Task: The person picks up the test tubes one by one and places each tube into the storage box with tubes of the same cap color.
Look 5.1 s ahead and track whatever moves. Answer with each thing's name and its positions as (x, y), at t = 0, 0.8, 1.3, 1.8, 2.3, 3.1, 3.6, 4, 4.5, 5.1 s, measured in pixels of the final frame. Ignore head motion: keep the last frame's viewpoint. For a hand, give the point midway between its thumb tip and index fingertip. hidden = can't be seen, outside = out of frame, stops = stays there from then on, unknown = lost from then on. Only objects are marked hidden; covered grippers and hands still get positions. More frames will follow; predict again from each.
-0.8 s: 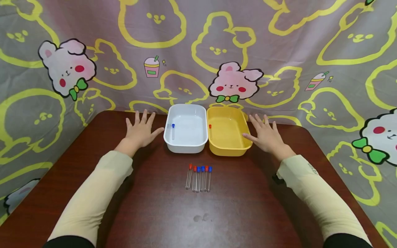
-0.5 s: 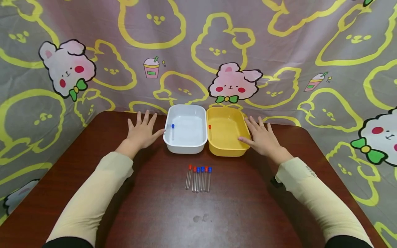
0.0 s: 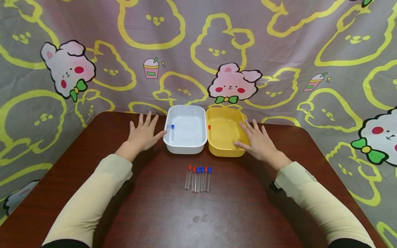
left hand: (161, 123) (165, 126) (170, 131) (171, 134) stops

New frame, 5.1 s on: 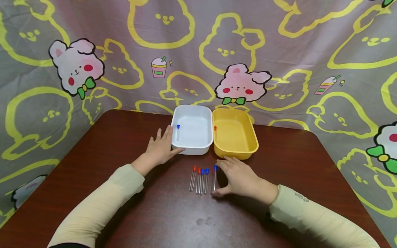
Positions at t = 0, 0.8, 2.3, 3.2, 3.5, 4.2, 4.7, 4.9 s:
blue-capped test tube: (215, 178) (213, 169) (204, 141) (200, 135) (198, 133) (192, 132) (186, 130) (185, 131)
right hand: (215, 178) (213, 170) (205, 142) (200, 136) (198, 134) (192, 132) (186, 130) (185, 130)

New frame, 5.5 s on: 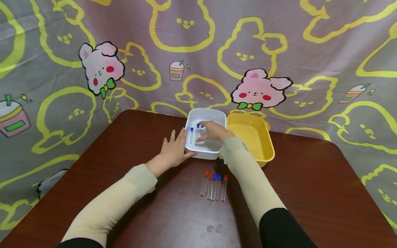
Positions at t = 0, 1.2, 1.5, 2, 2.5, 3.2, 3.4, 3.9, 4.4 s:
right hand: (196, 133) (195, 136) (194, 136) (197, 133) (201, 131) (214, 133) (219, 134) (226, 148) (230, 165)

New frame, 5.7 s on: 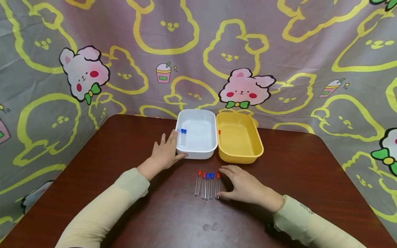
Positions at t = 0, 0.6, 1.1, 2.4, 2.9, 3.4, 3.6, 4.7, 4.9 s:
red-capped test tube: (218, 186) (217, 186) (218, 187) (222, 178) (225, 169) (230, 159) (232, 156) (234, 146) (233, 142)
right hand: (219, 182) (217, 185) (218, 187) (222, 177) (225, 169) (229, 160) (231, 157) (233, 146) (232, 143)

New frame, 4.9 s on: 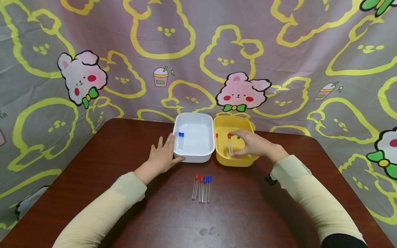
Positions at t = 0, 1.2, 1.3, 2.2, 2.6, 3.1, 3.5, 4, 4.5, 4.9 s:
red-capped test tube: (230, 145) (223, 141) stops
right hand: (230, 145) (223, 141) (223, 141) (221, 141) (222, 142) (223, 141) (226, 139) (229, 136) (227, 142) (222, 151)

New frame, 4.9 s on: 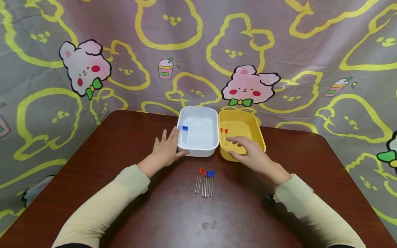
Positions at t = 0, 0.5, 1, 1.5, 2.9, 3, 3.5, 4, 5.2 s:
blue-capped test tube: (212, 184) (212, 184) (212, 184) (212, 184) (214, 186) (214, 185) (216, 181) (217, 170) (216, 149)
right hand: (227, 147) (220, 163) (215, 175) (213, 182) (215, 185) (215, 184) (216, 180) (217, 171) (216, 149)

